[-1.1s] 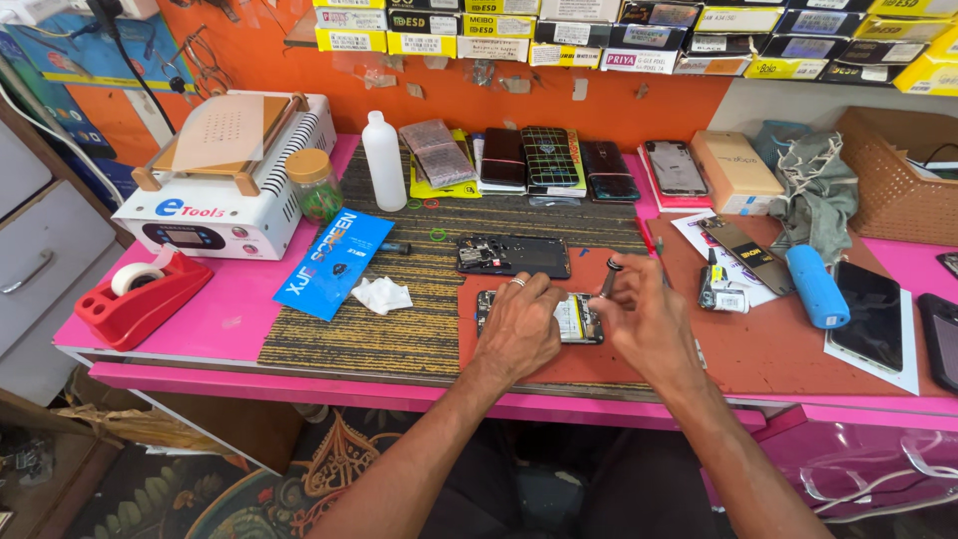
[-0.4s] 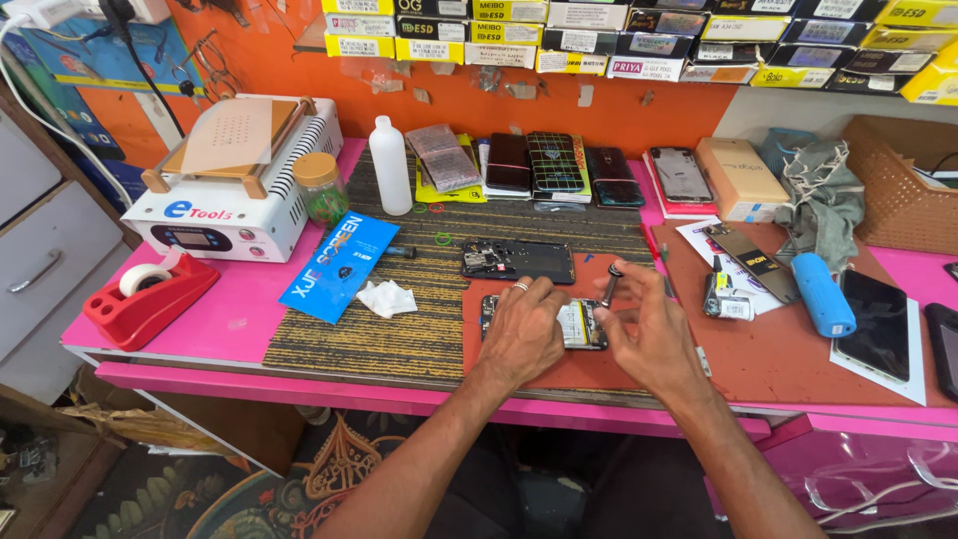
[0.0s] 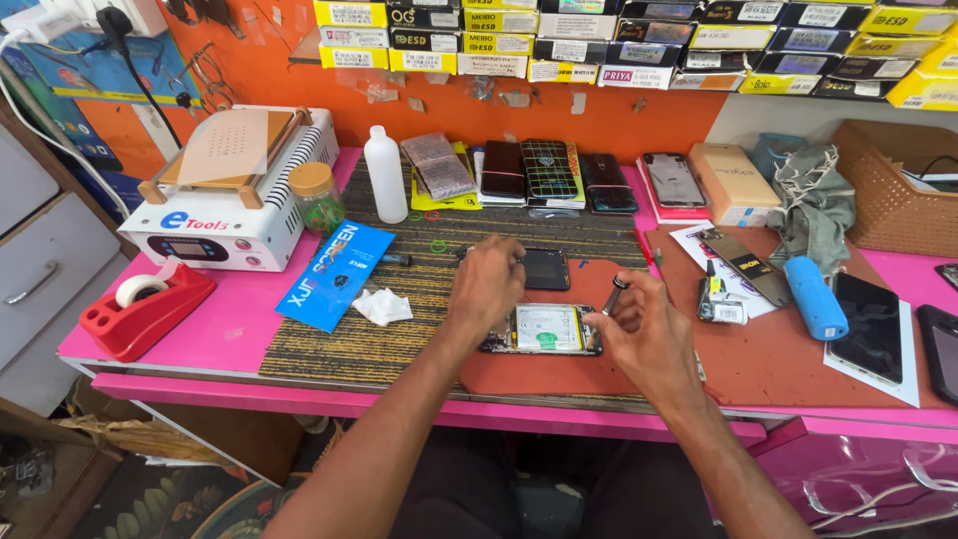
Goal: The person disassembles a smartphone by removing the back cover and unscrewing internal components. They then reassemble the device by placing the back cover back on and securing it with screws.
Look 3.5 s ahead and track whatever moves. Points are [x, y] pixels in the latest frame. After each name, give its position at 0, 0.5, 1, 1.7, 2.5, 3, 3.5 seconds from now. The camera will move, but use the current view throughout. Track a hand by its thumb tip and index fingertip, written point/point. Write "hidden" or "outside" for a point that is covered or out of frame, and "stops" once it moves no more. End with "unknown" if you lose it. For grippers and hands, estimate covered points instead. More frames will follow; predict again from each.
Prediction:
precision screwdriver: [612, 301] [631, 297] [649, 291] [628, 259] [625, 264] [621, 273] [619, 282]
left hand: [514, 270]/[518, 257] [521, 262]/[517, 262] [505, 268]/[509, 251] [587, 289]/[582, 291] [597, 308]/[582, 303] [573, 285]/[568, 289] [569, 366]/[558, 299]
right hand: [590, 317]/[624, 270] [621, 303]/[660, 262] [640, 294]/[685, 256] [625, 261]/[668, 222] [612, 274]/[654, 222] [609, 283]/[650, 231] [613, 294]/[642, 242]

